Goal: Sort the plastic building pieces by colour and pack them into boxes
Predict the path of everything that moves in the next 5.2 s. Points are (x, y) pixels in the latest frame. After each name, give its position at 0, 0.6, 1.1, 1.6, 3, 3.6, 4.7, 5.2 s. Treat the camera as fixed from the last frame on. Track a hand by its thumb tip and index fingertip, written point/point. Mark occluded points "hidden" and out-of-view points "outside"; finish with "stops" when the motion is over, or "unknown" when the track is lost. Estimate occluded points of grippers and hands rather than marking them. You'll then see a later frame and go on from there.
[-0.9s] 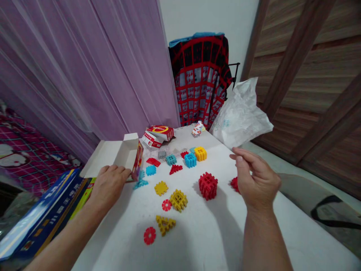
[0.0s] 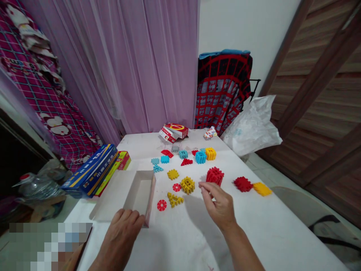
open white cardboard box: (130, 196) (130, 192) (131, 189) stops
red square building piece: (243, 182) (243, 182) (243, 182) (243, 182) (243, 182) (243, 182) (241, 181) (245, 169)
left hand: (133, 222)/(143, 225) (139, 222)/(140, 212) (135, 218)/(140, 212) stops
right hand: (203, 189)/(197, 185) (191, 204)/(184, 202) (191, 206)/(184, 204) (190, 206)/(184, 205) (190, 205)/(184, 205) (243, 174)/(239, 171) (239, 184)/(244, 177) (238, 172)/(243, 164)

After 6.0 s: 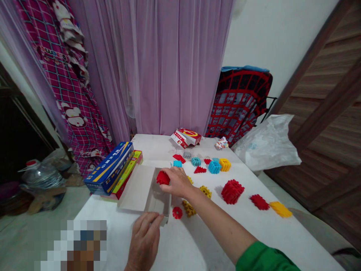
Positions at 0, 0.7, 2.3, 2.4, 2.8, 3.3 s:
red square building piece: (259, 202) (259, 202) (257, 198) (255, 197) (267, 201) (212, 185)
right hand: (161, 187)/(161, 173) (248, 181)/(243, 179) (255, 201)/(255, 193) (256, 202)/(255, 194) (266, 206)/(262, 197) (212, 193)/(203, 178)

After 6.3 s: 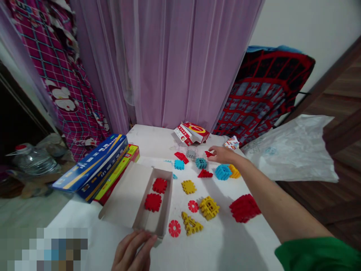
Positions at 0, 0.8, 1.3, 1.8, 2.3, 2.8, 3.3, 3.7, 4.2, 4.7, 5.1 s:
flat red toothed building piece: (209, 154) (147, 223) (147, 223) (147, 223) (147, 223) (147, 223) hidden hidden hidden hidden hidden
round red gear piece: (174, 228) (174, 228) (174, 228) (174, 226) (175, 223) (188, 212) (149, 220) stops
round red gear piece: (193, 205) (193, 205) (193, 205) (193, 205) hidden hidden hidden (193, 206) (192, 207) (171, 199) hidden
left hand: (142, 246)/(155, 237) (141, 253)/(155, 242) (142, 250)/(155, 240) stops
right hand: (209, 159)/(209, 151) (154, 216)/(152, 203) (187, 204)/(184, 205) (176, 236)/(175, 223) (177, 234)/(176, 223) (188, 224)/(182, 202) (174, 199)/(169, 192) (197, 206)/(193, 202) (194, 215)/(191, 203) (172, 211)/(171, 198) (164, 212)/(162, 199)

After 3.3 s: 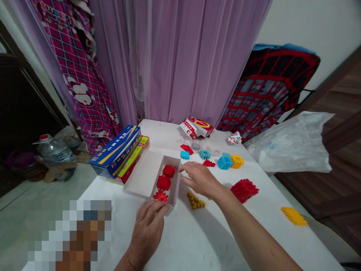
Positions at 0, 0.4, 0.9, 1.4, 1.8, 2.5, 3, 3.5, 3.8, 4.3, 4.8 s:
round red gear piece: hidden (197, 188) (196, 190) (180, 178) hidden hidden hidden hidden hidden hidden hidden
chunky red building block: (247, 187) (247, 187) (247, 187) (247, 187) (247, 187) (245, 185) (242, 185) (211, 172) (171, 165) (167, 169) (167, 169)
right hand: (182, 179)/(178, 173) (200, 188)/(197, 185) (197, 195)/(195, 186) (181, 186)/(180, 177) (175, 187)/(173, 178) (242, 189)/(242, 173) (242, 188)/(241, 177) (210, 180)/(202, 164) (171, 171)/(164, 157) (205, 172)/(198, 164) (241, 189)/(244, 178)

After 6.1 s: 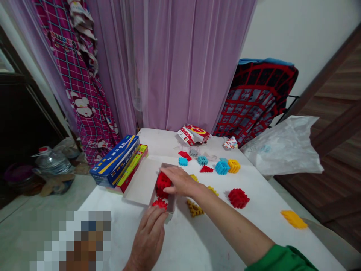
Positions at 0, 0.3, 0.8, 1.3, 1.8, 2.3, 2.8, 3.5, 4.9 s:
chunky red building block: (239, 196) (239, 196) (239, 196) (239, 195) (237, 195) (221, 183) (161, 199) (162, 204) (162, 204)
chunky red building block: (237, 202) (237, 202) (237, 202) (237, 202) (237, 202) (237, 202) (237, 202) (237, 202) (168, 193)
left hand: (157, 223)/(168, 213) (157, 223)/(168, 213) (160, 221)/(168, 212) (160, 221)/(167, 212) (159, 223)/(168, 213) (160, 221)/(167, 213) (158, 223)/(167, 218) stops
right hand: (165, 192)/(159, 170) (185, 180)/(178, 169) (244, 197)/(243, 184) (237, 197)/(237, 187) (236, 198)/(237, 186) (218, 190)/(217, 173) (166, 204)/(161, 182) (250, 200)/(247, 193) (169, 204)/(162, 182)

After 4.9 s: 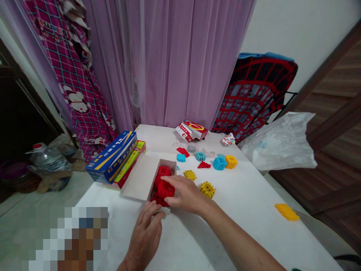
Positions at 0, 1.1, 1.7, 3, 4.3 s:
chunky red building block: (165, 189) (163, 196) stops
red triangular building piece: (204, 166) (204, 166) (202, 165) (171, 162) (168, 161)
right hand: (166, 200)/(160, 179) (176, 175)/(171, 165) (206, 165)/(201, 160) (173, 167)/(171, 161) (168, 167)/(171, 161)

